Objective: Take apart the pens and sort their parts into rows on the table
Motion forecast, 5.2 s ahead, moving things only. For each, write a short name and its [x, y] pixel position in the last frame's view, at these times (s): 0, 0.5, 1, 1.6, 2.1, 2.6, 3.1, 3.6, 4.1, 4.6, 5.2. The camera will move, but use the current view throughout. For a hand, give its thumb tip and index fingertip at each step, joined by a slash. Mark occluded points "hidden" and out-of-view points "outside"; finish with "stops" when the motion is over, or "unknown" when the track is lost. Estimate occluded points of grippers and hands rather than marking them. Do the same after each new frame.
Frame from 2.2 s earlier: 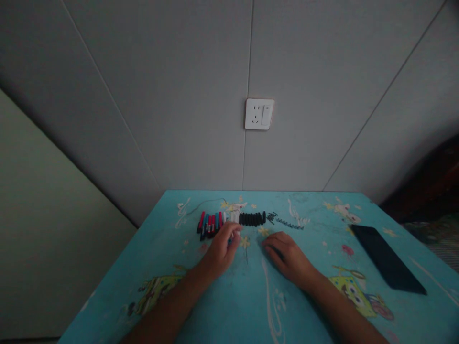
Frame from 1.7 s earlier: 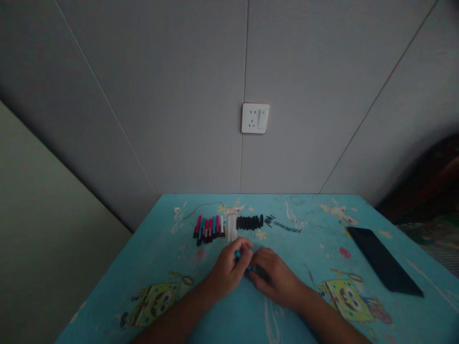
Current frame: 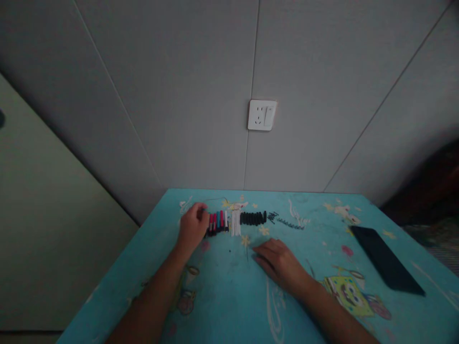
small pen spring: hidden hidden hidden hidden hidden hidden [309, 220] [283, 227] [282, 230] [261, 255] [259, 254]
left hand: [210, 213]/[210, 209] [202, 215]/[202, 214] [221, 222]/[219, 212] [225, 230]/[224, 213] [224, 229]/[223, 213] [225, 229]/[222, 214] [229, 231]/[230, 216] [228, 231]/[231, 216] [234, 234]/[238, 222] [258, 270]/[265, 266] [257, 268]/[264, 265]
right hand: [259, 260]/[252, 253] [270, 249]/[268, 248] [327, 220]/[325, 215] [317, 223]/[316, 222] [317, 223]/[318, 223] [314, 223]/[315, 223] [311, 226]/[309, 220] [287, 235]/[282, 227] [286, 236]/[281, 231] [267, 257]/[261, 261] [267, 256]/[260, 259]

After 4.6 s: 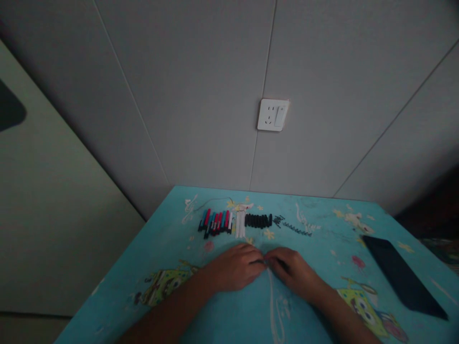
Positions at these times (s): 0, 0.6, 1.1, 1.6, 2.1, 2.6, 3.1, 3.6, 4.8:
white pen barrel with black grip: [231, 223] [231, 223] [231, 223] [231, 223] [233, 226] [239, 224] [260, 257] stops
left hand: [261, 275]/[269, 271] [261, 273]/[268, 270] [230, 226]/[231, 228] [232, 230]/[230, 228] [232, 233]/[230, 232] [235, 228]/[233, 227] [253, 258]/[256, 257] [251, 257]/[255, 255] [253, 258]/[259, 252]
right hand: [272, 262]/[265, 265] [272, 261]/[264, 264] [272, 260]/[266, 263] [272, 261]/[265, 263] [271, 261]/[265, 264] [271, 261]/[265, 263] [270, 265]/[264, 258] [274, 260]/[269, 256] [321, 229]/[321, 226]

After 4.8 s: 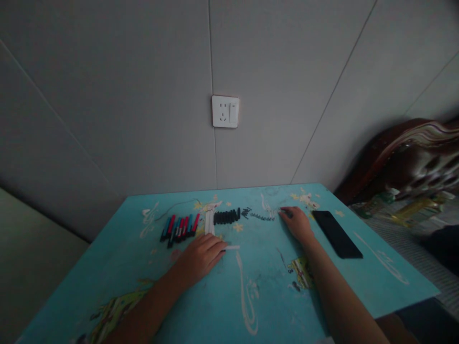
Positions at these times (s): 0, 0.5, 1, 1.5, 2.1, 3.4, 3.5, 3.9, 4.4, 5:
white pen barrel with black grip: [229, 247] [222, 241] [227, 244] [229, 244] [230, 246] [239, 240] stops
small pen tip piece: [280, 211] [272, 214] [240, 240] [240, 242] [239, 244] hidden hidden hidden hidden hidden
left hand: [223, 253]/[229, 246] [217, 246]/[223, 241] [220, 248]/[226, 242] [221, 250]/[226, 243] [225, 254]/[230, 247] [205, 235]/[206, 236] [204, 234]/[204, 237] [201, 233]/[202, 235] [203, 230]/[201, 231] [200, 231]/[198, 231]
right hand: [282, 212]/[282, 210] [276, 214]/[276, 215] [245, 245]/[242, 244] [244, 245]/[241, 245] [242, 246]/[239, 243] stops

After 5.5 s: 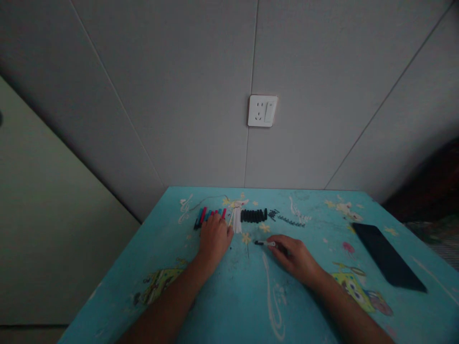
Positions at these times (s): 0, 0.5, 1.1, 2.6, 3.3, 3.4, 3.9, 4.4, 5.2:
white pen barrel with black grip: [265, 243] [266, 243] [265, 244] [265, 244] [265, 244] [264, 244] [259, 249] [258, 251] [255, 246]
thin white ink refill: hidden hidden hidden hidden [232, 222] [233, 217] [268, 249] [263, 245] [273, 242]
left hand: [229, 227]/[226, 228] [227, 226]/[225, 227] [228, 227]/[225, 227] [227, 227]/[225, 227] [227, 224]/[226, 226] [230, 223]/[230, 227] [256, 245]/[257, 246] [253, 248]/[257, 247] [255, 249]/[258, 248]
right hand: [273, 249]/[267, 243] [273, 249]/[267, 243] [272, 249]/[267, 244] [272, 249]/[267, 244] [273, 250]/[267, 244] [271, 250]/[266, 244] [261, 253]/[258, 250] [264, 249]/[259, 244] [280, 243]/[275, 243]

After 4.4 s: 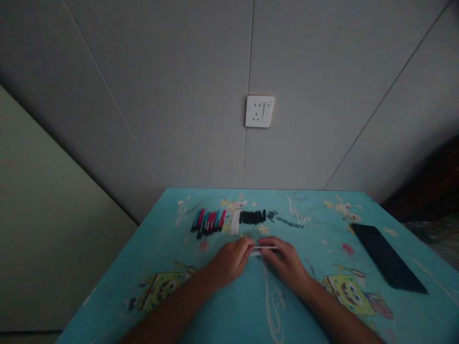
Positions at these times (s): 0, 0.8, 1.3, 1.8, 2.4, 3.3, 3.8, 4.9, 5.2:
white pen barrel with black grip: [256, 253] [254, 248] [249, 242] hidden hidden hidden hidden hidden hidden
thin white ink refill: [262, 247] [272, 244] [273, 239] [268, 242] [263, 255] [256, 246] [256, 250] stops
right hand: [263, 252]/[257, 246] [278, 245]/[273, 245] [279, 243]/[273, 240] [276, 246]/[270, 242] [262, 260]/[257, 260] [265, 249]/[262, 250] [264, 252]/[264, 256] [266, 250]/[265, 256] [264, 254]/[264, 259]

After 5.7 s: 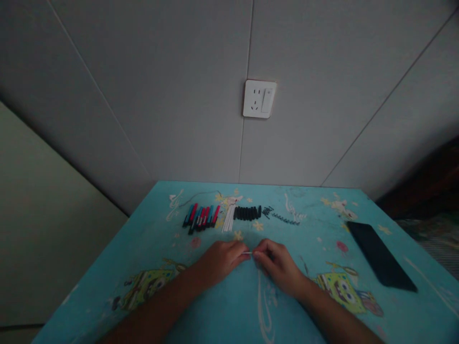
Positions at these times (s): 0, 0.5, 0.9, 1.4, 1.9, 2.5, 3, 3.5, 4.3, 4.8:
thin white ink refill: [248, 252] [247, 256] [251, 255] [249, 249] [248, 241] [247, 241] [245, 238] [244, 237] stops
small dark pen part: hidden hidden hidden hidden hidden hidden hidden [267, 214] [252, 230] [249, 234]
left hand: [248, 257]/[246, 256] [247, 261]/[247, 257] [250, 262]/[248, 259] [245, 254]/[249, 247] [242, 245]/[244, 245] [242, 244]/[244, 244] [239, 242]/[239, 245] [239, 241]/[237, 244] [235, 236]/[234, 238] [237, 239]/[235, 242]
right hand: [256, 253]/[257, 260] [257, 257]/[259, 264] [260, 256]/[259, 260] [257, 250]/[260, 257] [267, 233]/[265, 241] [265, 222]/[263, 212] [262, 219]/[261, 210] [267, 220]/[267, 216] [257, 233]/[252, 231] [252, 237]/[246, 232]

